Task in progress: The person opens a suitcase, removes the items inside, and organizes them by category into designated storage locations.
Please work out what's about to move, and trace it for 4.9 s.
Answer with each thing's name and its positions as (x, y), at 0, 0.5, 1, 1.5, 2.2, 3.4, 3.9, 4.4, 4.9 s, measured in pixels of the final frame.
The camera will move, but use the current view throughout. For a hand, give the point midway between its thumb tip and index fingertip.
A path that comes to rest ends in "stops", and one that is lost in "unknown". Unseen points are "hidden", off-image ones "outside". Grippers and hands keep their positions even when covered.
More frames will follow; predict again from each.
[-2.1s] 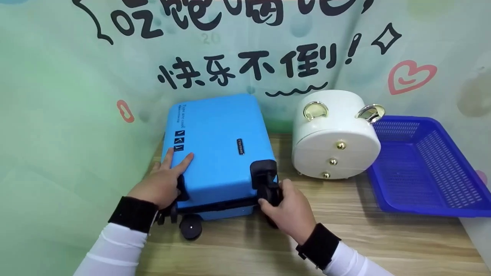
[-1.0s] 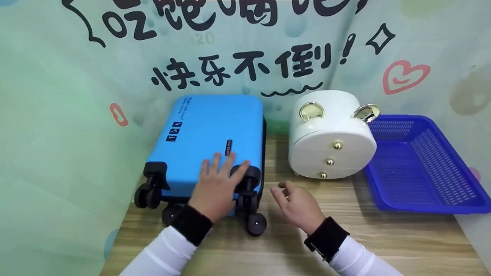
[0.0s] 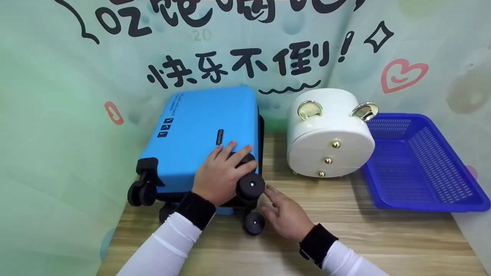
small blue suitcase: (206, 144) (201, 146) (192, 142) (162, 138) (156, 140) (150, 139) stops
left hand: (250, 161) (233, 134) (175, 110) (120, 121) (102, 153) (98, 169) (136, 160) (205, 155) unknown

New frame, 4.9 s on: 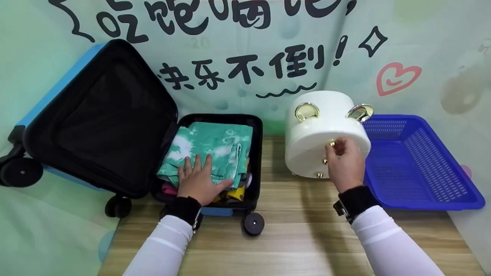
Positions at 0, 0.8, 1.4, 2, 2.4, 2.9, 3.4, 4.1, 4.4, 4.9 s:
white arched top drawer with gold knob: (331, 143) (331, 148) (331, 155) stops
small dark blue jar: (248, 179) (248, 179) (248, 179) (248, 179) (248, 179) hidden hidden hidden (255, 175) (280, 168)
right hand: (329, 139) (332, 147) (333, 160) (335, 163) (337, 164) (336, 166) (354, 151) (350, 152) (347, 151) (310, 152)

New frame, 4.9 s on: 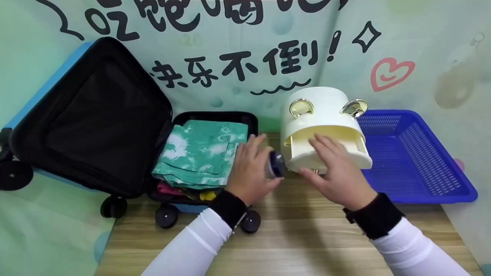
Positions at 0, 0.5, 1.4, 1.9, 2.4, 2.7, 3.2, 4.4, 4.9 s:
white arched top drawer with gold knob: (328, 153) (328, 153) (328, 153) (328, 153) (328, 153) (328, 153) (324, 153) (325, 138) (326, 137)
small dark blue jar: (275, 165) (293, 171) (336, 130) (330, 137) (329, 141) (327, 146) (328, 146) hidden hidden
left hand: (276, 160) (292, 166) (241, 157) (237, 160) unknown
right hand: (304, 149) (285, 162) (327, 122) (325, 136) (324, 138) (326, 135) (318, 153) (316, 140) (321, 148)

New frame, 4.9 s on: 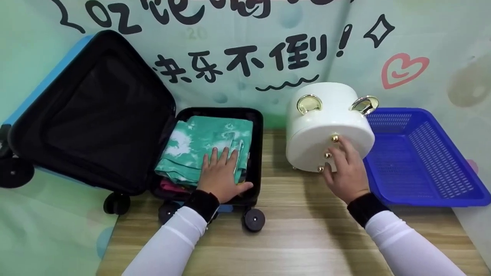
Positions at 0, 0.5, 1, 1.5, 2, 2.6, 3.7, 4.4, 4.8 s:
white rectangular middle drawer with gold knob: (325, 154) (326, 155) (330, 158) (332, 164) stops
small brown bottle with white cap: hidden hidden hidden hidden hidden hidden hidden (252, 136) (263, 127)
right hand: (328, 147) (323, 152) (326, 161) (328, 174) (331, 174) (362, 142) (367, 140) (365, 139) (356, 134)

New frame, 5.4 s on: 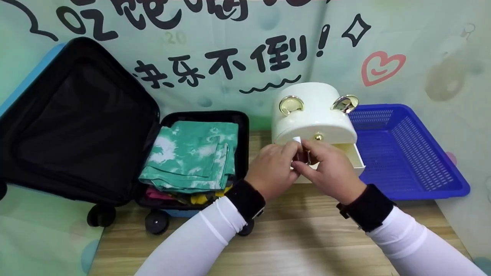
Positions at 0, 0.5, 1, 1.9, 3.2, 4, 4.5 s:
white rectangular middle drawer with gold knob: (322, 163) (322, 163) (322, 163) (322, 163) (318, 165) (316, 159) (314, 155)
small brown bottle with white cap: (302, 151) (313, 154) (330, 155) (321, 161) (319, 159) (319, 159) hidden
left hand: (297, 154) (276, 144) (230, 147) (226, 151) unknown
right hand: (293, 150) (307, 150) (326, 153) (320, 160) (315, 178) (311, 165) (311, 155)

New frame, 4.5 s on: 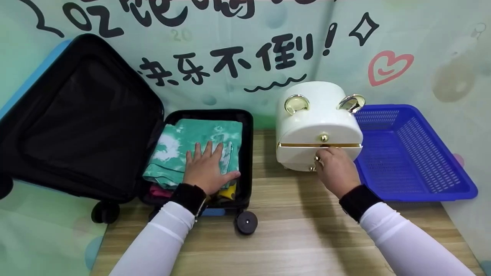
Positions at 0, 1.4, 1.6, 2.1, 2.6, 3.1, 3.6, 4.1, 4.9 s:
folded green tie-dye garment: (196, 153) (196, 153) (196, 153) (196, 153) (198, 153) (198, 154) (199, 154) (200, 153) (222, 128)
right hand: (315, 155) (314, 150) (314, 148) (298, 155) (254, 150) (231, 148) (227, 147) (218, 153) (234, 126)

